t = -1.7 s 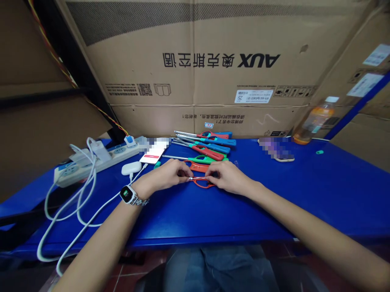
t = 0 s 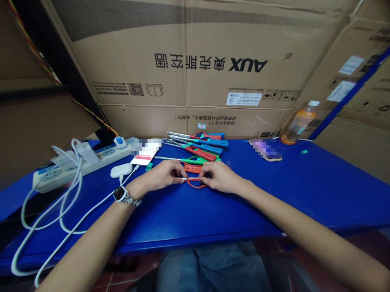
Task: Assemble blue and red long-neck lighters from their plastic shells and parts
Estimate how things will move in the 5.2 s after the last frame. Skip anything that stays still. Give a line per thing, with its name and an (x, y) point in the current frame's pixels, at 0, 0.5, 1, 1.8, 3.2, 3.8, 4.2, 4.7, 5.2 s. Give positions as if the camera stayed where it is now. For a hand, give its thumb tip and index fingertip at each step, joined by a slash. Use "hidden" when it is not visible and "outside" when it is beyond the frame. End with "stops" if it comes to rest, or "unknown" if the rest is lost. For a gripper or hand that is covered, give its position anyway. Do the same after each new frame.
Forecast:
metal lighter neck tube with wire: (185, 179) (189, 180) hidden hidden (183, 181) (195, 182) (149, 184) stops
left hand: (185, 181)/(187, 180) (190, 178)/(191, 178) (192, 176)/(192, 180) (194, 178)/(196, 181) (188, 181)/(192, 182) (189, 184)/(193, 186) (193, 182)/(195, 184) stops

